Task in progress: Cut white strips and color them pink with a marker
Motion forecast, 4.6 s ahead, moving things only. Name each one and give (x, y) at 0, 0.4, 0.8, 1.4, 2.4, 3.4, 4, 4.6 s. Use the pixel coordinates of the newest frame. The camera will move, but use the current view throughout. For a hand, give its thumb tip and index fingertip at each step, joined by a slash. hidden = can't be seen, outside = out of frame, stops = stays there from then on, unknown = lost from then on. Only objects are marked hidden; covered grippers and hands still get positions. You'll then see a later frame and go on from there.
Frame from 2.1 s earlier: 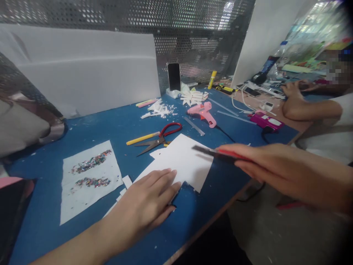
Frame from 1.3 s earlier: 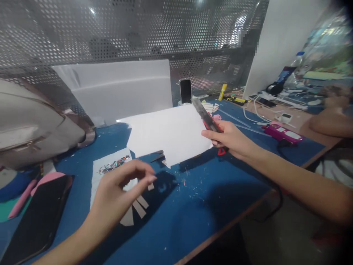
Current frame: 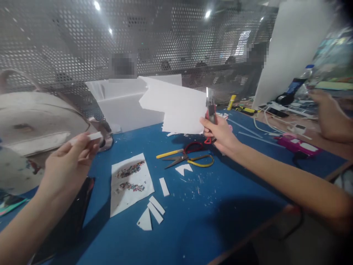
red utility knife: (210, 116) (172, 102) (172, 111) (171, 135) (213, 174) (208, 170) (208, 170) (210, 166)
notched white foam sheet: (179, 107) (153, 107) (154, 109) (156, 113) stops
long white foam strip: (93, 137) (120, 160) (110, 180) (172, 205) (189, 214) stops
left hand: (85, 133)/(91, 134) (111, 157)/(115, 156) (110, 177)/(113, 175) (172, 202)/(168, 192) (188, 260)/(197, 236) (182, 208)/(184, 209) (181, 214)/(189, 212) (180, 210)/(185, 214)
right hand: (197, 119)/(205, 120) (169, 108)/(170, 106) unknown

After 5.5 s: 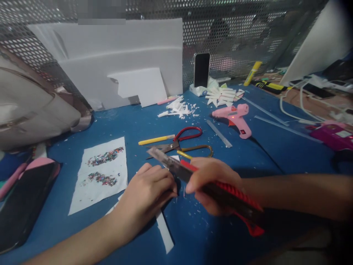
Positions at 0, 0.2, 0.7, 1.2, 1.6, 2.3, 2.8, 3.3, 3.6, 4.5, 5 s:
red utility knife: (204, 185) (209, 225) (206, 247) (202, 243) (200, 240) (210, 234) (203, 178) (222, 198) (214, 255) (200, 256) (203, 257)
long white foam strip: (164, 230) (164, 230) (164, 230) (164, 230) (164, 230) (164, 230) (164, 230) (163, 229) (157, 224) (155, 215) (157, 214)
left hand: (175, 186)/(176, 188) (156, 156)/(153, 157) (181, 100)/(178, 95) (182, 100)/(180, 95) (179, 96)/(176, 91) (171, 100)/(170, 96) (148, 211)/(157, 203) (155, 223)/(158, 217) (138, 227)/(158, 215) (136, 235)/(159, 217) (138, 240)/(158, 216)
right hand: (194, 195)/(190, 194) (213, 257)/(200, 253) outside (199, 262)/(195, 260) outside/(188, 260) (201, 248)/(186, 244) (187, 179)/(178, 169) (199, 198)/(189, 197) outside (193, 249)/(220, 264) outside/(226, 257)

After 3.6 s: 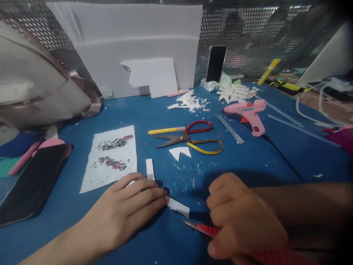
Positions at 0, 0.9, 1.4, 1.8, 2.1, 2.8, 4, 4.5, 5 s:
red utility knife: (232, 239) (211, 241) (214, 243) (220, 233) (226, 166) (213, 151) (212, 158) (226, 94) hidden
long white foam strip: (175, 205) (174, 204) (175, 204) (176, 204) (175, 203) (188, 172) (187, 187) (195, 240) outside
left hand: (149, 209)/(169, 201) (147, 217)/(168, 203) (148, 222)/(167, 202) (150, 215)/(169, 202) (160, 203)/(171, 199) (193, 185)/(181, 184) (200, 201)/(188, 198) outside/(184, 255) outside
right hand: (228, 264)/(217, 253) (204, 234)/(230, 251) (216, 251)/(238, 245) (212, 232)/(237, 239) (204, 163)/(195, 165) (192, 170)/(195, 137) (194, 168)/(190, 143) (202, 103)/(204, 73) unknown

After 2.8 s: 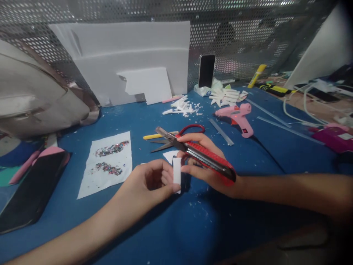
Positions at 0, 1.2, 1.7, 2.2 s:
red utility knife: (199, 153) (199, 160) (204, 103) hidden
long white foam strip: (177, 174) (176, 188) (183, 239) outside
left hand: (182, 186)/(171, 185) (187, 200)/(178, 198) (182, 263)/(172, 252) outside
right hand: (181, 172)/(181, 141) (183, 170)/(178, 147) (185, 111)/(183, 87) unknown

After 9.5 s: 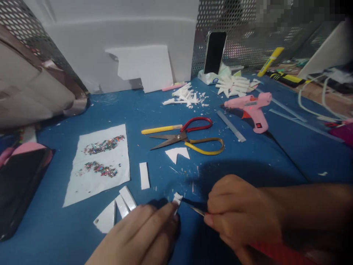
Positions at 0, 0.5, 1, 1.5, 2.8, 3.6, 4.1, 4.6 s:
red utility knife: (256, 243) (253, 201) (238, 185) (239, 180) (238, 171) (240, 173) (224, 195) (173, 114)
long white foam strip: hidden (169, 198) (196, 207) (194, 205) hidden hidden hidden (82, 221)
right hand: (220, 225)/(223, 238) (217, 206)/(204, 199) (203, 219)/(201, 176) (205, 216)/(201, 172) (206, 188)/(209, 161) (208, 179)/(208, 164) (198, 194)/(190, 179) (183, 127)/(193, 123)

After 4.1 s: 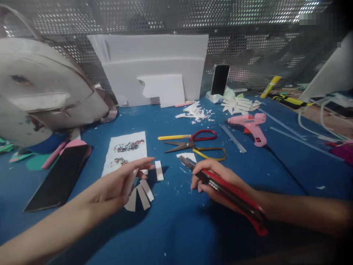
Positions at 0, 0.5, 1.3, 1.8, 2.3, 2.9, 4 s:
red utility knife: (223, 189) (185, 125) (170, 131) stops
long white foam strip: hidden (123, 190) (140, 187) (149, 185) (175, 184) (178, 186) (176, 190)
short white foam strip: (159, 171) (159, 171) (159, 171) (159, 171) (178, 175) (191, 185) (190, 181)
white foam strip: (147, 191) (147, 191) (145, 204) (142, 194) (152, 191) (170, 187) (170, 187)
white foam strip: (143, 197) (143, 197) (143, 197) (143, 197) (148, 199) (165, 195) (165, 194)
triangular white foam piece: (131, 202) (131, 202) (131, 202) (130, 206) (140, 198) (157, 195) (156, 200)
right hand: (202, 187)/(196, 174) (192, 136)/(200, 133) (133, 243)/(130, 194) (148, 210)/(144, 178) (175, 208)/(172, 178) (172, 208)/(170, 172) (185, 204)/(177, 168)

